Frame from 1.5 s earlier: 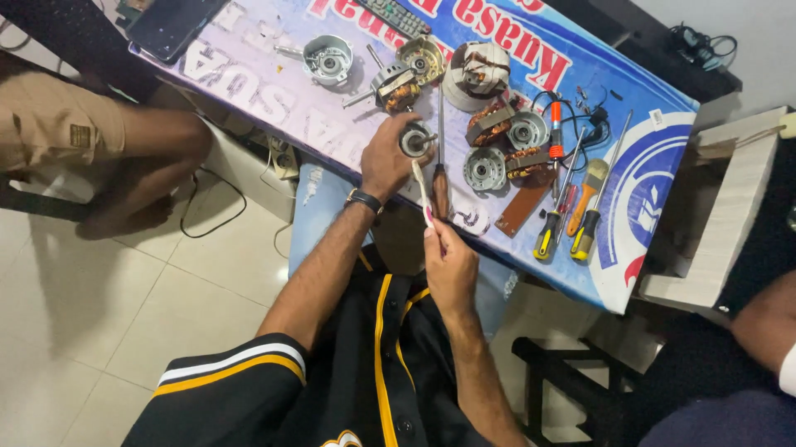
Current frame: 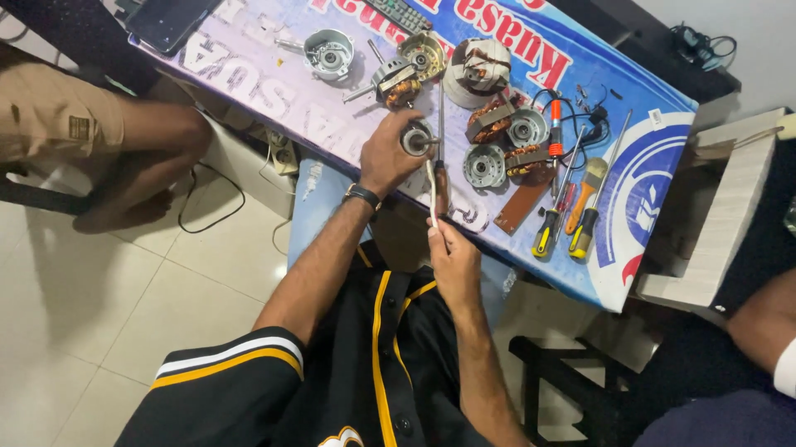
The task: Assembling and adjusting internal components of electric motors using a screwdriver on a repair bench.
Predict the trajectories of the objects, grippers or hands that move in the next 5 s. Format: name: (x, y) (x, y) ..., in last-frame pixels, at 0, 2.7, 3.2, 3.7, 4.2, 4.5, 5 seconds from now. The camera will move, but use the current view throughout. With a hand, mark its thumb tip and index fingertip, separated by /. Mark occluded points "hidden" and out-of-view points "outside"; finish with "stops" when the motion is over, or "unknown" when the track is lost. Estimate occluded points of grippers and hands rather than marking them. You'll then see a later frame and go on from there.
white and pink toothbrush: (433, 199) (453, 148) stops
silver motor end cover with rotor shaft: (417, 139) (417, 139) (418, 138) (428, 139) (423, 129) stops
left hand: (442, 152)/(423, 117) (438, 153)/(421, 120) (438, 151)/(423, 117) (451, 152)/(435, 116) (453, 142)/(436, 105) stops

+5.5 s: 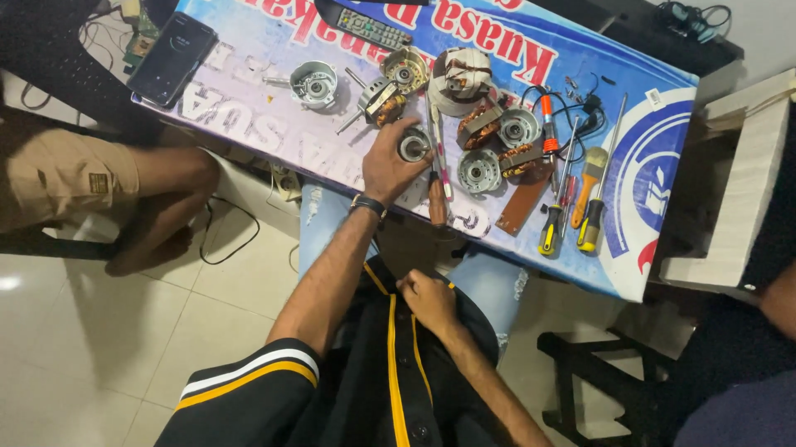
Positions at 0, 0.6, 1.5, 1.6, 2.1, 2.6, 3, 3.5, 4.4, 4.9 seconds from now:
white and pink toothbrush: (442, 158) (442, 158) (442, 158) (442, 158) (442, 158) (442, 158) (442, 158) (443, 158) (446, 147) (448, 189)
right hand: (399, 284)/(404, 284) (398, 268)/(404, 270) (399, 268)/(403, 266) (400, 268)/(403, 267) (403, 264)/(401, 263) (400, 261)/(402, 262) (409, 259)/(406, 258) (449, 176)/(450, 172) (454, 184)/(457, 173) (453, 214)/(443, 223)

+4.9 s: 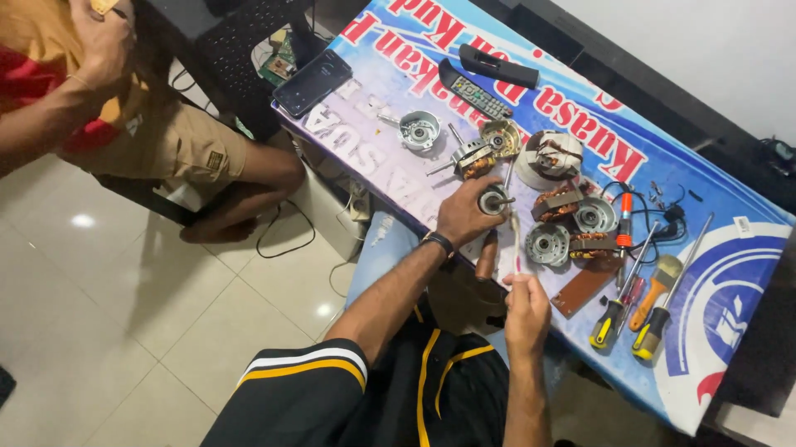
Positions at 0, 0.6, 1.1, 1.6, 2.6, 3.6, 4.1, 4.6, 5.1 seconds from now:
white and pink toothbrush: (517, 250) (492, 252) (507, 245) (501, 233) (515, 246) stops
left hand: (509, 214)/(500, 181) (511, 212)/(498, 179) (511, 215)/(500, 180) (512, 214)/(500, 181) (504, 229)/(508, 182) (491, 217)/(496, 175) (484, 216)/(497, 176) stops
right hand: (516, 274)/(503, 279) (496, 282)/(490, 293) (515, 266)/(508, 283) (511, 256)/(506, 271) (508, 261)/(519, 250) stops

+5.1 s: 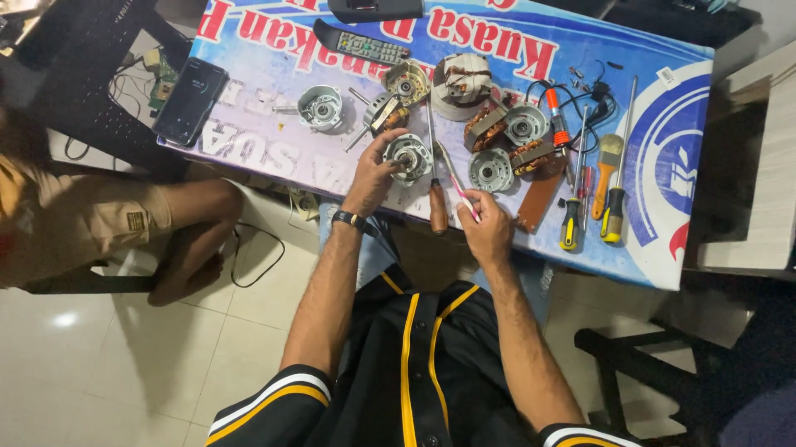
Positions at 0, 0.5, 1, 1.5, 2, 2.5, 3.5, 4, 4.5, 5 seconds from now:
white and pink toothbrush: (459, 186) (458, 186) (457, 184) (459, 184) (458, 184) (458, 185) (458, 185) (458, 183) (465, 196) (427, 188)
left hand: (411, 172)/(409, 130) (412, 169)/(405, 128) (409, 173)/(407, 132) (401, 169)/(407, 133) (400, 168)/(406, 133) (402, 166)/(405, 133) (402, 171)/(406, 135) (402, 151)/(406, 132) stops
right hand: (462, 206)/(465, 194) (463, 207)/(467, 195) (462, 207)/(466, 194) (466, 203)/(466, 193) (464, 206)/(466, 195) (464, 206)/(466, 195) (464, 205)/(466, 195) (464, 206)/(466, 196) (470, 226)/(473, 219) (439, 209)/(429, 181)

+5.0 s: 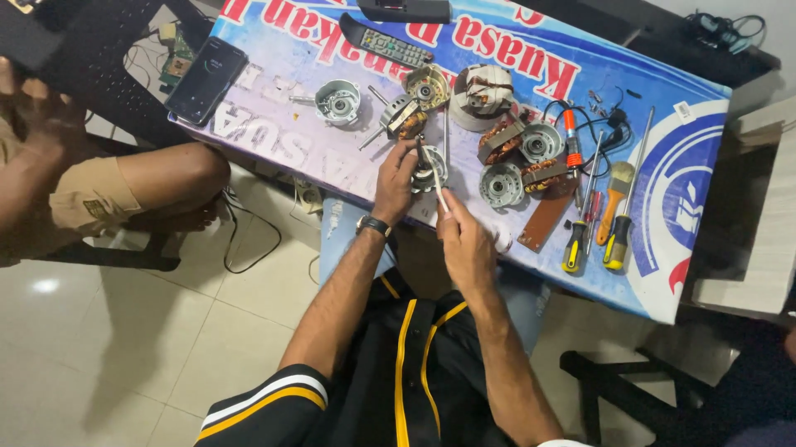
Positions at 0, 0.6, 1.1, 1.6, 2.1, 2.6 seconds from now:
white and pink toothbrush: (440, 196) (491, 236) (464, 239) (446, 200) (453, 227) (453, 217)
silver motor end cover with rotor shaft: (427, 169) (481, 206) (464, 183) (436, 170) stops
left hand: (414, 153)/(425, 143) (472, 188)/(482, 185) (458, 164)/(466, 160) (427, 152)/(437, 146) stops
right hand: (450, 219)/(443, 190) (495, 265)/(495, 237) (472, 273)/(472, 242) (447, 227)/(447, 195) (457, 265)/(456, 230) (451, 236)/(452, 204)

